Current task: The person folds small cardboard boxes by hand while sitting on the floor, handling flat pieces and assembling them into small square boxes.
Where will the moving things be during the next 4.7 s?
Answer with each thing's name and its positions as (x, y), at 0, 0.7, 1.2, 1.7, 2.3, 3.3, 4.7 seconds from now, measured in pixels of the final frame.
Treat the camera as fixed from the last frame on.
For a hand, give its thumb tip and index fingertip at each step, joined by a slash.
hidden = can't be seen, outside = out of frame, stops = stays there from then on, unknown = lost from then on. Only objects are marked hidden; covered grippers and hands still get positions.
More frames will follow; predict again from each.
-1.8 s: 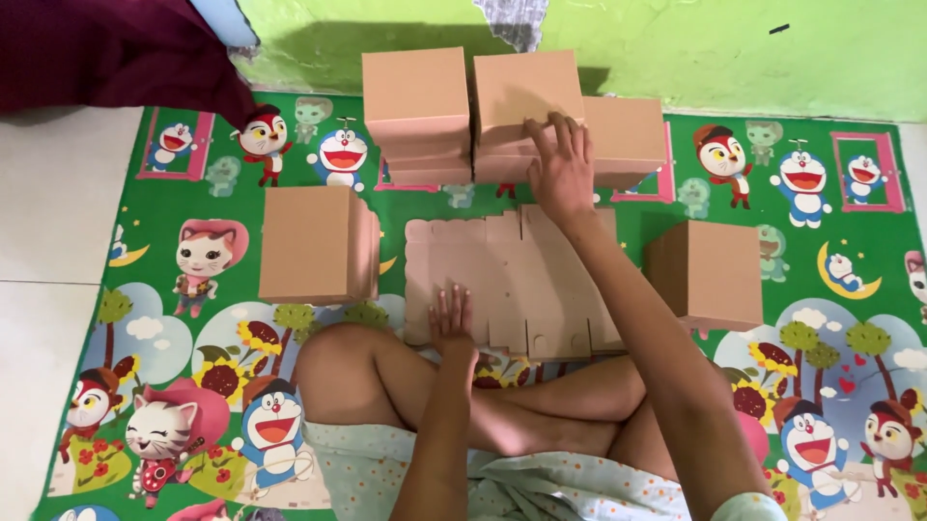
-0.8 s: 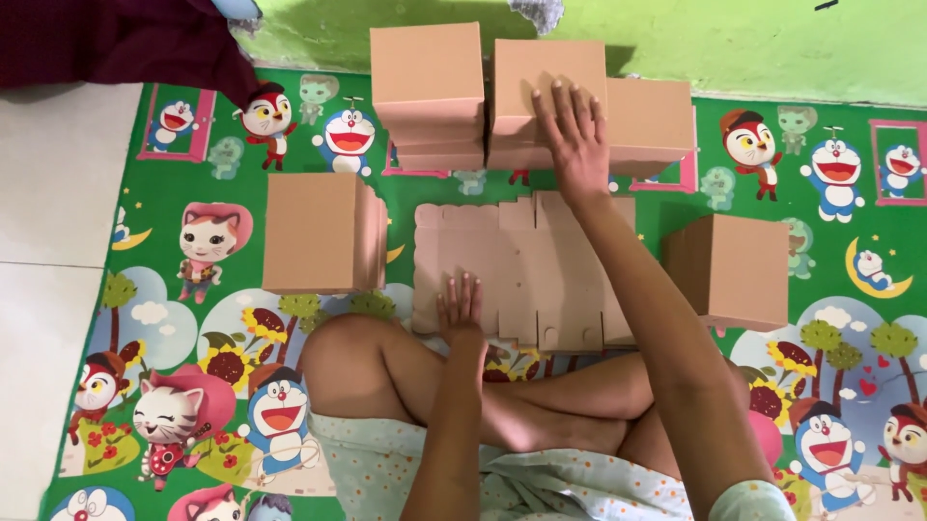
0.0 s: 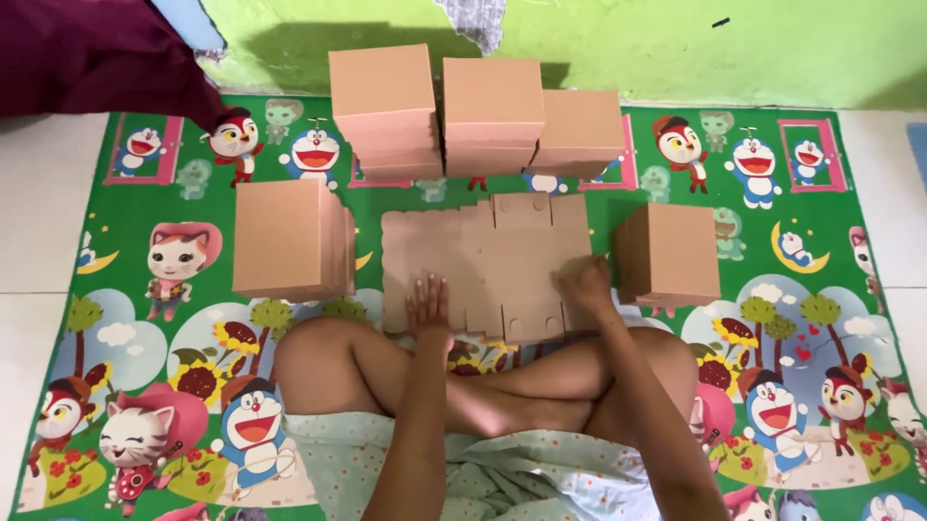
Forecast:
scalloped cardboard box blank: (487, 268) (476, 271) (475, 266) (472, 263) (482, 264) (475, 264) (457, 282)
left hand: (438, 324)/(445, 280) (435, 332)/(446, 282) (442, 318)/(450, 275) (439, 316)/(448, 275) (448, 316)/(454, 275) (451, 325)/(457, 274) (465, 350)/(449, 297)
right hand: (552, 278)/(578, 252) (530, 267)/(524, 215) (530, 296)/(562, 247) (549, 278)/(549, 279) (552, 296)/(563, 307) (531, 287)/(538, 285) (480, 315)/(482, 298)

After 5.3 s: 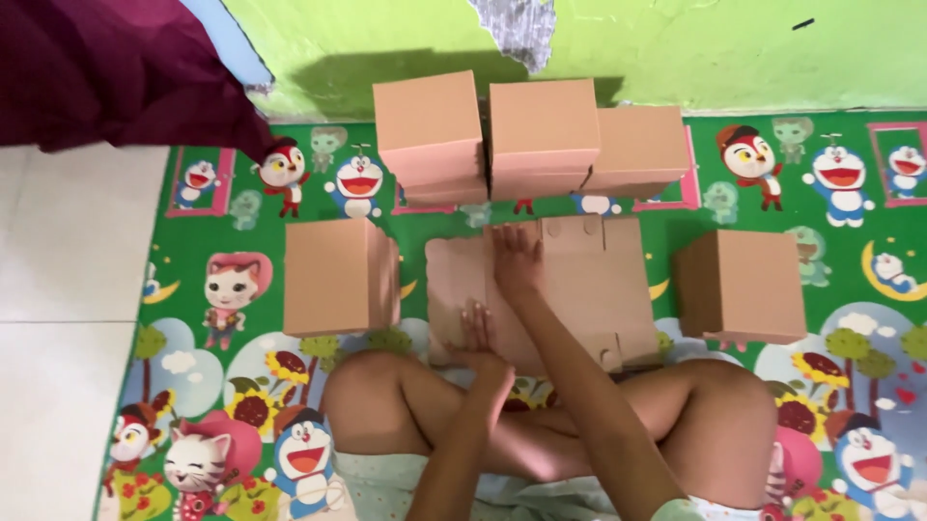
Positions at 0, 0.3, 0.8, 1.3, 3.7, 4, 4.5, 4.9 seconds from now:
scalloped cardboard box blank: (488, 294) (490, 281) (478, 279) (476, 279) (515, 292) (503, 293) (496, 293) (507, 296)
left hand: (446, 338)/(462, 309) (443, 334)/(469, 307) (467, 289)/(456, 286) (437, 300)/(430, 285) (421, 300)/(429, 296) (444, 298)/(437, 289) (427, 304)/(416, 292) (450, 316)/(445, 298)
right hand: (504, 254)/(496, 226) (520, 286)/(525, 259) (515, 323)/(519, 304) (474, 309)/(484, 280) (577, 328)/(567, 289) (565, 349)/(561, 283) (567, 348)/(568, 289) (577, 350)/(573, 290)

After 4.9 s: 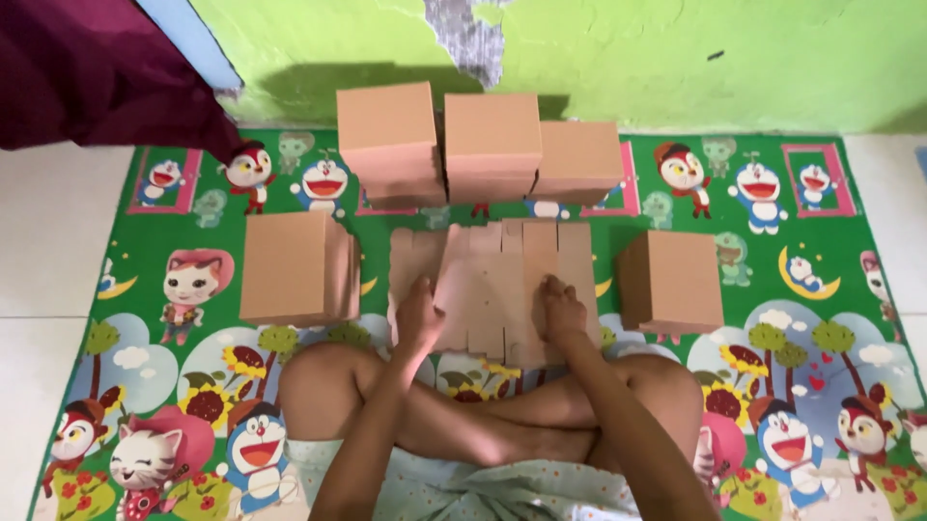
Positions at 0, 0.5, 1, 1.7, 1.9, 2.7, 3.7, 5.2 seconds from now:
scalloped cardboard box blank: (490, 291) (504, 287) (510, 292) (512, 292) (513, 295) (532, 282) (536, 265) (469, 319)
left hand: (438, 308)/(434, 292) (523, 321)/(501, 266) (505, 288)/(497, 251) (498, 362)/(481, 323) (494, 385)/(489, 349) (495, 465)/(514, 453) (556, 311)/(522, 304) (534, 381)/(529, 365)
right hand: (552, 340)/(548, 287) (540, 339)/(536, 281) (539, 344)/(509, 291) (541, 337)/(515, 294) (539, 331)/(519, 293) (538, 286)/(529, 278) (550, 351)/(555, 322) (544, 384)/(545, 373)

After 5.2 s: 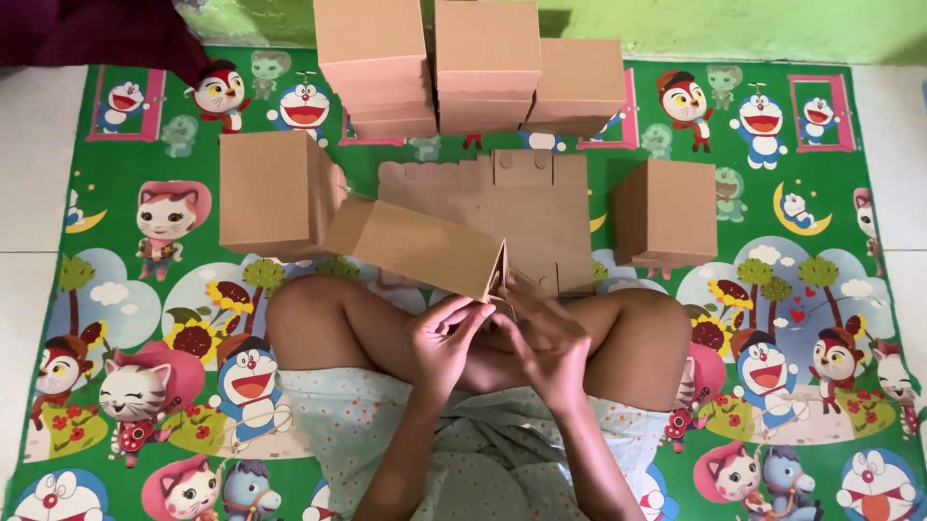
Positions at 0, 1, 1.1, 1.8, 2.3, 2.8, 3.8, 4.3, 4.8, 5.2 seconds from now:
scalloped cardboard box blank: (424, 247) (453, 249) (442, 256) (454, 223) (449, 225) (435, 222) (461, 220) (480, 217) (475, 205) (475, 210)
left hand: (491, 311)/(487, 294) (510, 329)/(488, 336) (500, 326)/(484, 339) (442, 311)/(467, 270) (510, 307)/(533, 289) (523, 236)/(498, 226) (528, 248)/(523, 252) (516, 275)/(509, 279) (532, 274)/(521, 265) (532, 276)/(523, 263)
right hand: (498, 311)/(500, 301) (495, 322)/(510, 324) (491, 332)/(511, 324) (536, 248)/(549, 251) (520, 260)/(540, 246) (504, 285)/(514, 249) (556, 269)/(557, 270) (525, 285)/(530, 285) (526, 273)/(528, 274) (532, 276)/(529, 272)

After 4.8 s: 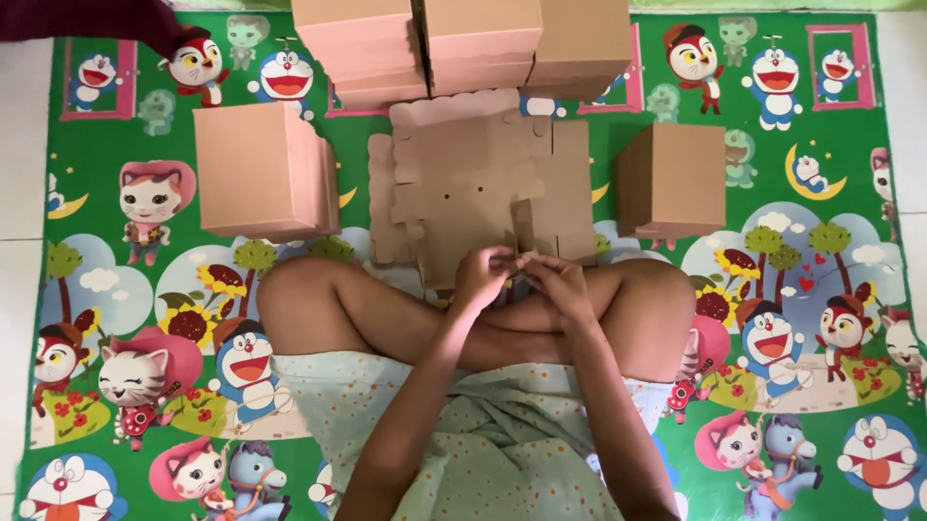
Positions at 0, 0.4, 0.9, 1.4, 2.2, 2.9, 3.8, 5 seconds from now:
scalloped cardboard box blank: (466, 190) (466, 195) (465, 198) (464, 198) (454, 202) (456, 225) (461, 221) (470, 222)
left hand: (526, 261)/(515, 251) (526, 263)/(517, 249) (512, 253)/(517, 259) (446, 286)/(424, 281) (524, 190)/(501, 192) (507, 257)/(503, 238) (509, 257)/(502, 242) (501, 295)/(506, 305)
right hand: (520, 260)/(523, 260) (526, 263)/(523, 259) (525, 278)/(509, 262) (526, 268)/(535, 274) (508, 248)/(515, 244) (517, 246)/(516, 250) (511, 254)/(510, 249) (512, 239)/(521, 253)

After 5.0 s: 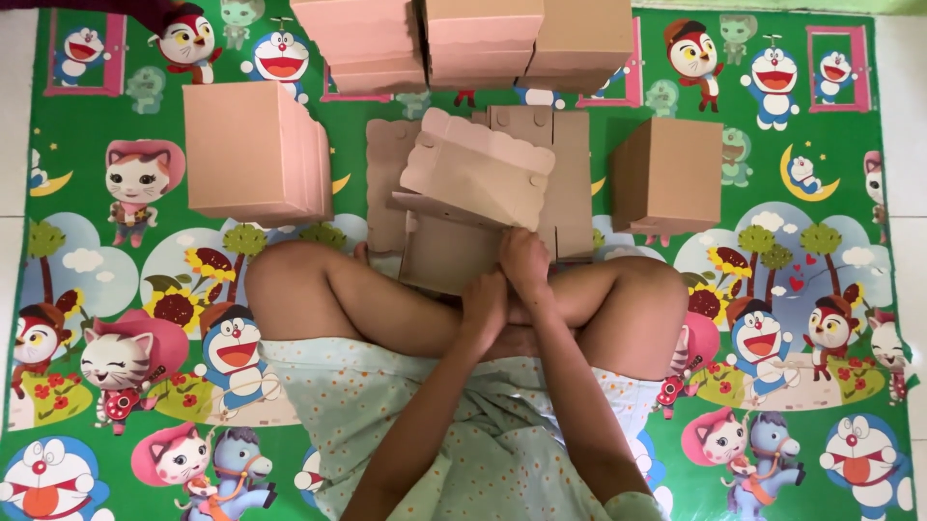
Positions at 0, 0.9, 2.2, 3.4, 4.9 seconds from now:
left hand: (496, 287)/(500, 297) (494, 292)/(496, 301) (461, 299)/(479, 278) (469, 266)/(470, 267) (486, 257)/(495, 249)
right hand: (508, 231)/(517, 245) (498, 239)/(510, 248) (517, 258)/(526, 256) (504, 257)/(513, 247) (489, 255)/(495, 254)

